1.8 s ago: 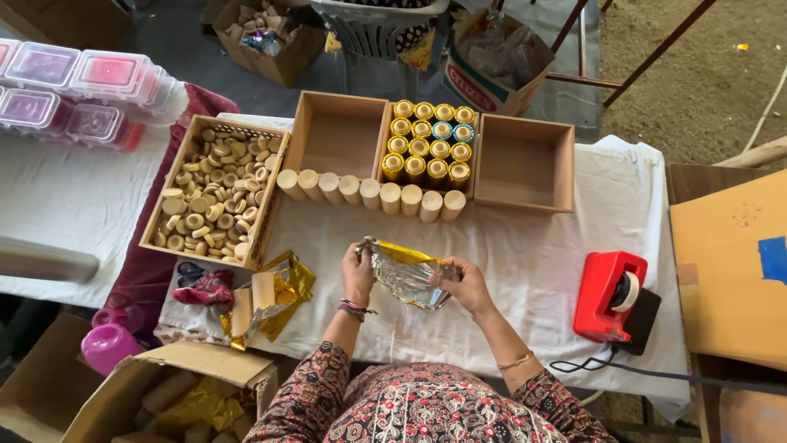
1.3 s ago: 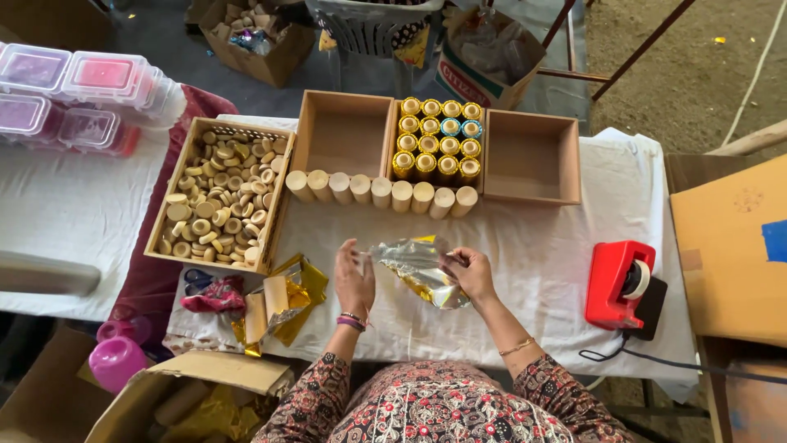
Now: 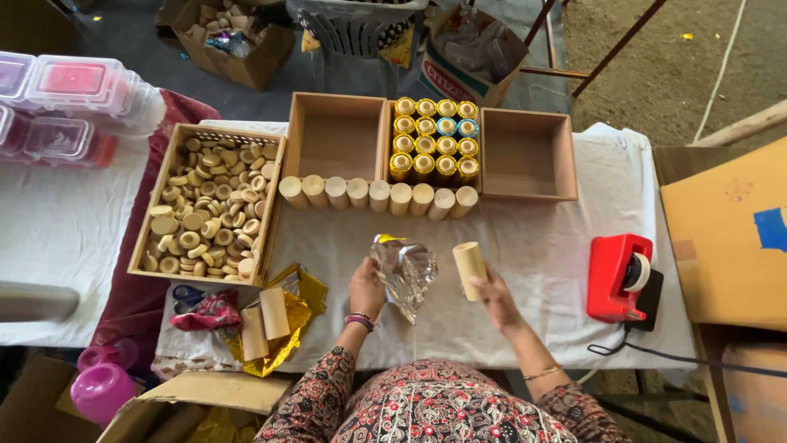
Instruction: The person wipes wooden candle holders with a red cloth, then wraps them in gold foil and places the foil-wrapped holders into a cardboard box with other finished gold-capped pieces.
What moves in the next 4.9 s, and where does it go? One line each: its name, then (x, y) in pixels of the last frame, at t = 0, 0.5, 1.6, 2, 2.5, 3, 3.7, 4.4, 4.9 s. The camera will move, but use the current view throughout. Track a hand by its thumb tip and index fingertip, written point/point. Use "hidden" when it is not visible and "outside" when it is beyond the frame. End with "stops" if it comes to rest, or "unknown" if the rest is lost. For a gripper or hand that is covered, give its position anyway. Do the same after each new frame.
gold and silver foil sheet: (405, 273) (440, 245) (433, 253) (438, 256) (433, 248) (428, 251) (428, 246) (435, 246) (425, 260)
wooden cylinder candle holder: (470, 271) (436, 266) (446, 271) (438, 277) (438, 267) (432, 277) (419, 274) (422, 273) hidden
left hand: (374, 274)/(375, 267) (411, 283)/(410, 264) (424, 292)/(410, 249) (420, 302)/(415, 244) (414, 288)/(411, 254) (404, 301)/(408, 297) (400, 300)/(405, 288) (406, 288)/(403, 284) (404, 276)/(402, 263)
right hand: (472, 281)/(465, 262) (429, 274)/(435, 253) (461, 259)/(463, 264) (447, 290)/(442, 263) (449, 280)/(444, 253) (440, 291)/(438, 265) (428, 289)/(424, 263) (428, 279)/(422, 263) (428, 277)/(428, 263)

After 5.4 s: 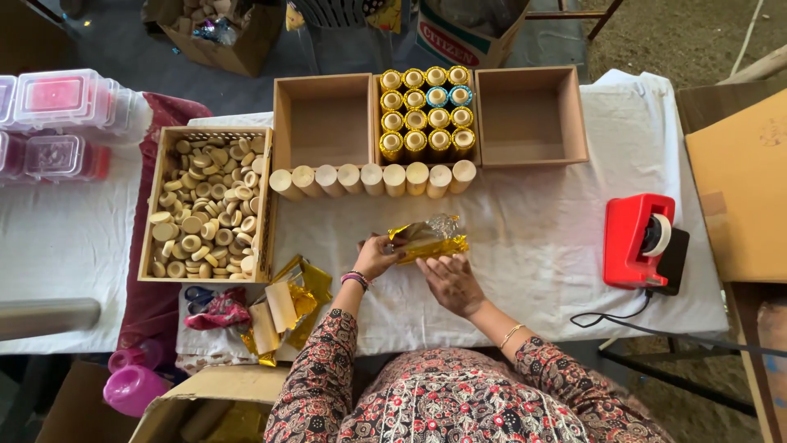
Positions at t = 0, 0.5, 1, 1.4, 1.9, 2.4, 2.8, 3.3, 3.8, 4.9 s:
gold and silver foil sheet: (429, 239) (416, 233) (415, 231) (410, 229) (417, 227) (427, 238) (419, 235) (412, 238) (413, 237) (412, 227)
left hand: (403, 254)/(404, 241) (406, 256)/(406, 242) (400, 240)/(400, 237) (397, 250)/(392, 232) (414, 257)/(415, 238) (411, 267)/(413, 249) (406, 263)/(401, 245) (390, 253)/(388, 236) (404, 255)/(401, 243) (388, 237)/(385, 214)
right hand: (428, 279)/(419, 260) (429, 261)/(425, 246) (421, 250)/(414, 235) (424, 245)/(418, 233) (432, 237)/(429, 224) (449, 235)/(449, 216) (424, 258)/(412, 247) (418, 248)/(408, 237) (415, 240)/(406, 228) (409, 232)/(396, 227)

